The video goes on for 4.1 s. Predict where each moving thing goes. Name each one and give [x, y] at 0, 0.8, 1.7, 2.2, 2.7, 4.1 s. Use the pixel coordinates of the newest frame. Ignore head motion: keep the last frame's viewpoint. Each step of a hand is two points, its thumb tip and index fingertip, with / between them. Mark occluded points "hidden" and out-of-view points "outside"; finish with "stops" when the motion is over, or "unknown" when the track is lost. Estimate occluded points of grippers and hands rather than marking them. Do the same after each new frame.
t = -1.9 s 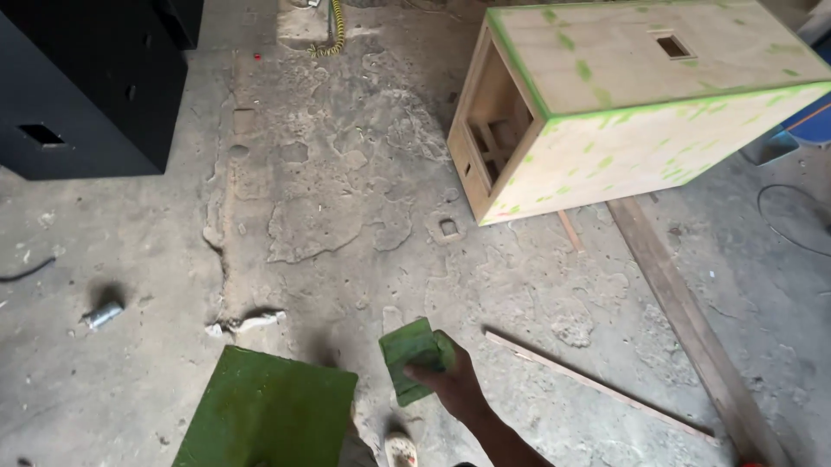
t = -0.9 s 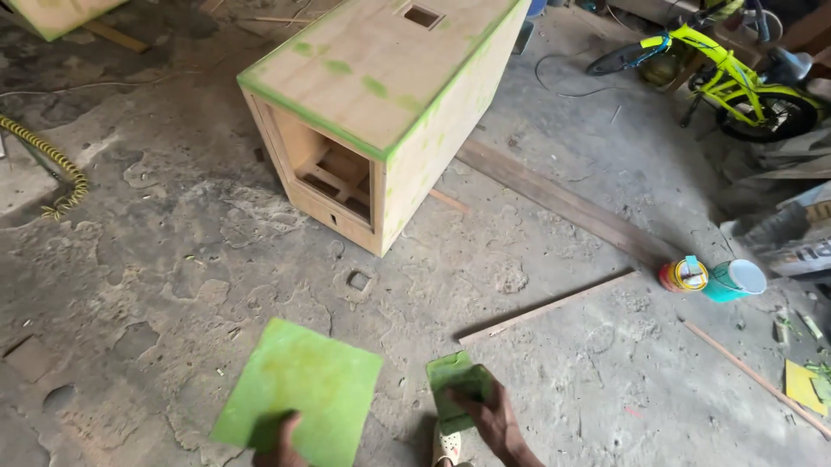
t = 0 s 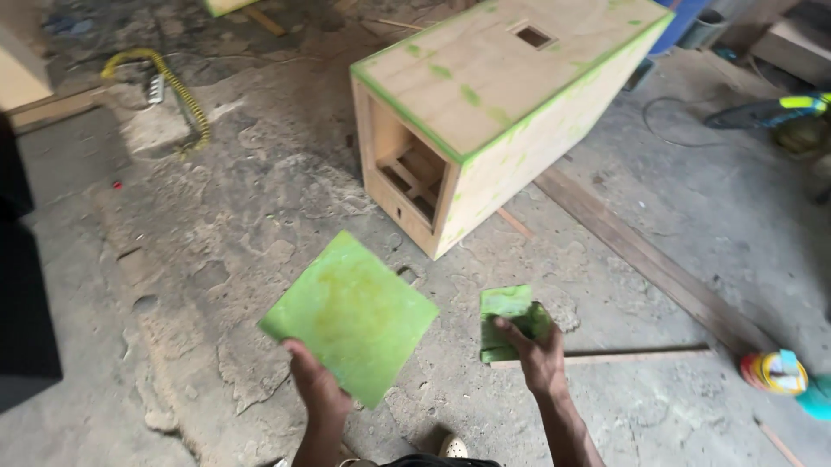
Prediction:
large green square mixing board: [351, 318] [317, 352] [322, 358] [315, 357] [309, 356] [284, 248]
putty scraper coated in green filler: [506, 322] [483, 335] [479, 357] [469, 360] [460, 357] [410, 256]
left hand: [287, 351]/[319, 327] [255, 388]/[285, 366] [258, 389]/[291, 371] [255, 386]/[288, 366] [246, 386]/[281, 365] [215, 278]/[231, 267]
right hand: [498, 324]/[507, 318] [476, 338]/[488, 338] [472, 354]/[486, 360] [465, 358]/[474, 363] [455, 355]/[465, 362] [393, 264]/[416, 261]

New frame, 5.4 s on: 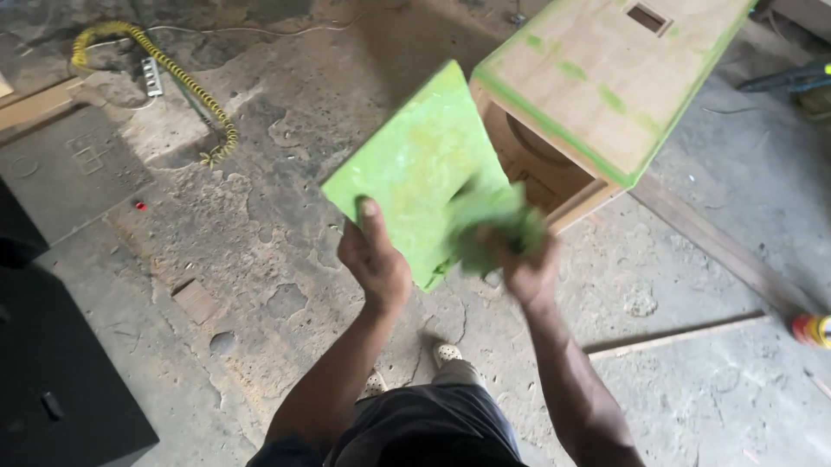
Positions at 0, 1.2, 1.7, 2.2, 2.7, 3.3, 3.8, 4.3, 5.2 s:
large green square mixing board: [415, 175] [454, 180] [620, 233] [683, 307] [736, 316] [704, 243] [723, 223] [729, 227] [654, 282]
putty scraper coated in green filler: [488, 227] [524, 201] [674, 231] [735, 262] [704, 318] [782, 390] outside outside [734, 307]
left hand: [377, 194]/[397, 223] [419, 210]/[435, 220] [576, 231]/[571, 264] [653, 258]/[632, 278] [692, 256]/[698, 300] [678, 228]/[677, 227] [703, 216]/[700, 215] [716, 221]/[704, 214] [646, 270]/[643, 257]
right hand: [475, 223]/[496, 225] [518, 186]/[524, 208] [654, 217]/[653, 234] [737, 270]/[745, 271] [704, 323]/[705, 324] [787, 381]/[777, 391] outside outside [737, 312]/[736, 308]

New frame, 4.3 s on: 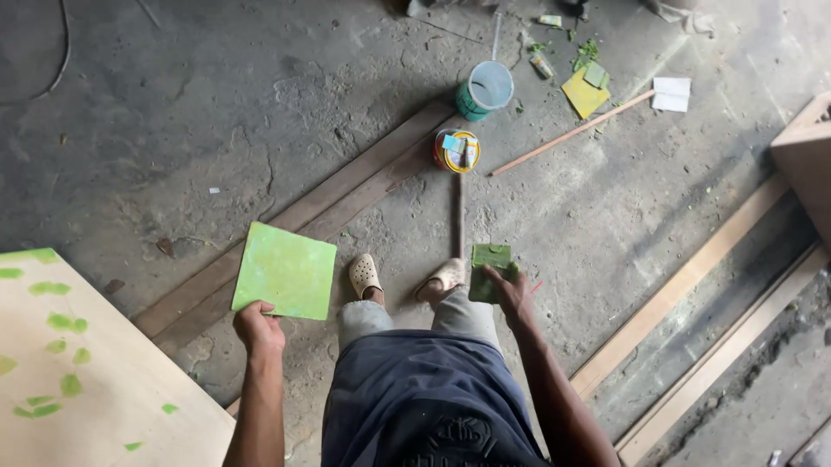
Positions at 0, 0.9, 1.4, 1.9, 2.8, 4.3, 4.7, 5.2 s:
large green square mixing board: [286, 271] [339, 220] stops
putty scraper coated in green filler: [490, 272] [398, 156] [396, 150] [390, 153] [400, 158] [376, 163] [377, 166] [382, 166]
left hand: [271, 302]/[254, 295] [321, 225]/[301, 222] [386, 159]/[386, 164] [387, 166]/[375, 163] [403, 167]/[392, 166] [374, 167]/[364, 167] [379, 171]/[368, 171] [383, 171]/[374, 171]
right hand: [473, 263]/[489, 263] [405, 160]/[400, 153] [433, 160]/[418, 137] [435, 173]/[416, 141] [434, 175]/[409, 146] [404, 186]/[399, 171] [404, 168]/[398, 167] [403, 165]/[396, 167]

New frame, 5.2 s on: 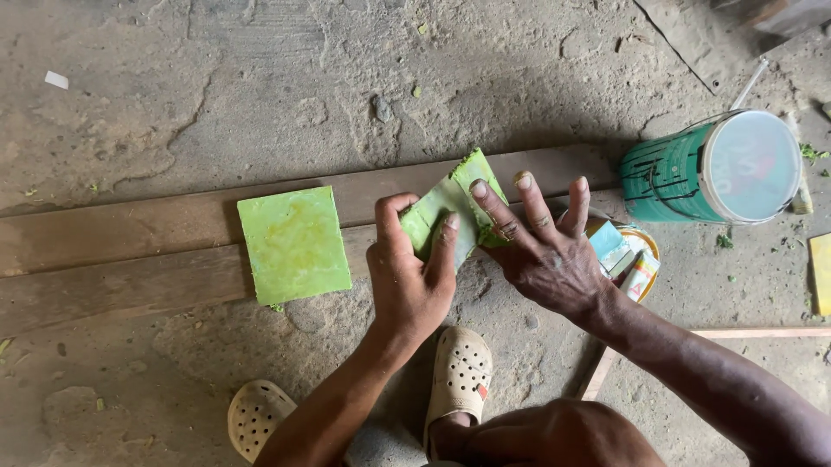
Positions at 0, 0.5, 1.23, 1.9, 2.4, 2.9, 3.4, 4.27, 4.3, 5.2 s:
putty scraper coated in green filler: [454, 205] [451, 205] [441, 199] [410, 180] [438, 192] [451, 192] [458, 189] [443, 206] [442, 203] [468, 215]
left hand: [452, 219]/[426, 206] [443, 219]/[418, 206] [442, 210]/[411, 197] [399, 187]/[376, 184] [432, 216]/[403, 202] [441, 221]/[411, 209] [454, 227]/[420, 211] [441, 221]/[415, 220] [441, 220]/[412, 216] [458, 241]/[425, 232]
right hand: [502, 227]/[484, 221] [502, 213]/[488, 202] [486, 220]/[477, 217] [467, 264]/[436, 263] [552, 327]/[529, 306] [655, 225]/[528, 164] [623, 216]/[497, 162] [591, 249]/[504, 159] [595, 244]/[499, 164] [575, 231]/[448, 220]

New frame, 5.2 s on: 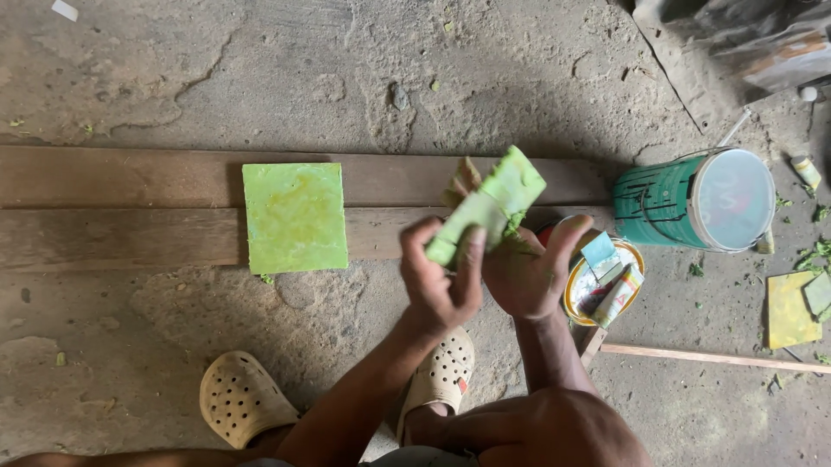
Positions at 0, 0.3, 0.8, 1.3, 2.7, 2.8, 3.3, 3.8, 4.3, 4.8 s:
putty scraper coated in green filler: [487, 209] [469, 194] [504, 226] [501, 224] [331, 162] [334, 169] [397, 156] [410, 146] [725, 368] [741, 287]
left hand: [473, 233]/[442, 221] [461, 231]/[429, 219] [486, 254]/[460, 241] [481, 246]/[455, 235] [311, 208]/[301, 192] [300, 190]/[293, 186] [368, 167]/[371, 161] [390, 156]/[393, 152] [715, 408]/[680, 365] [726, 299]/[714, 283]
right hand: [594, 233]/[471, 210] [607, 216]/[468, 184] [606, 220]/[480, 166] [601, 267]/[492, 195] [620, 228]/[617, 231] [530, 272]/[524, 270] [696, 461]/[679, 413] outside outside [787, 292]/[795, 314]

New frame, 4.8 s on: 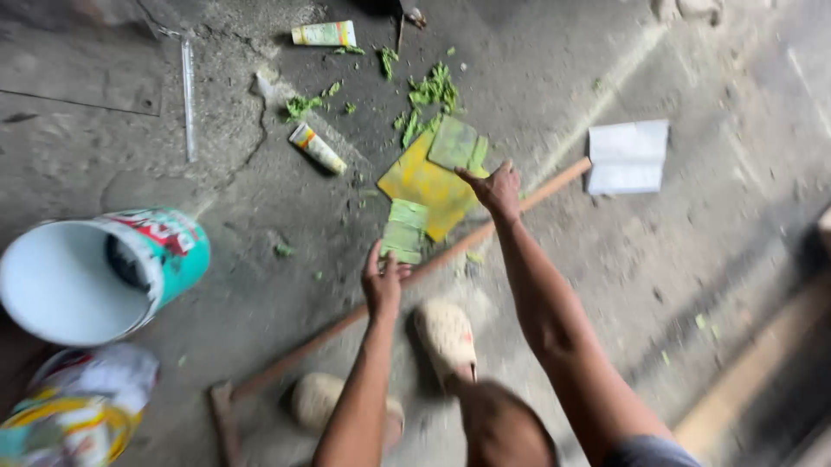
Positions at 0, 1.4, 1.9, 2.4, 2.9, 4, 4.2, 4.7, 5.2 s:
putty scraper coated in green filler: [404, 231] [421, 179] [415, 183] [414, 208] [421, 191] [403, 192] [414, 187] [424, 182] [425, 174]
gray-green flat scraper: [458, 145] [414, 206] [403, 212] [418, 190] [412, 221] [475, 186] [423, 225] [413, 220] [403, 210]
left hand: [392, 264]/[381, 249] [427, 230]/[424, 225] [428, 246]/[422, 241] [426, 240]/[414, 217] [424, 238]/[414, 233] [415, 217]/[410, 210] [404, 214]/[399, 209] [445, 245]/[443, 236] [419, 232]/[432, 206]
right hand: [461, 181]/[501, 178] [430, 208]/[413, 198] [420, 226]/[404, 207] [438, 200]/[421, 181] [428, 219]/[414, 204] [475, 188]/[474, 170] [448, 229]/[421, 213] [432, 223]/[413, 212] [418, 219]/[404, 207]

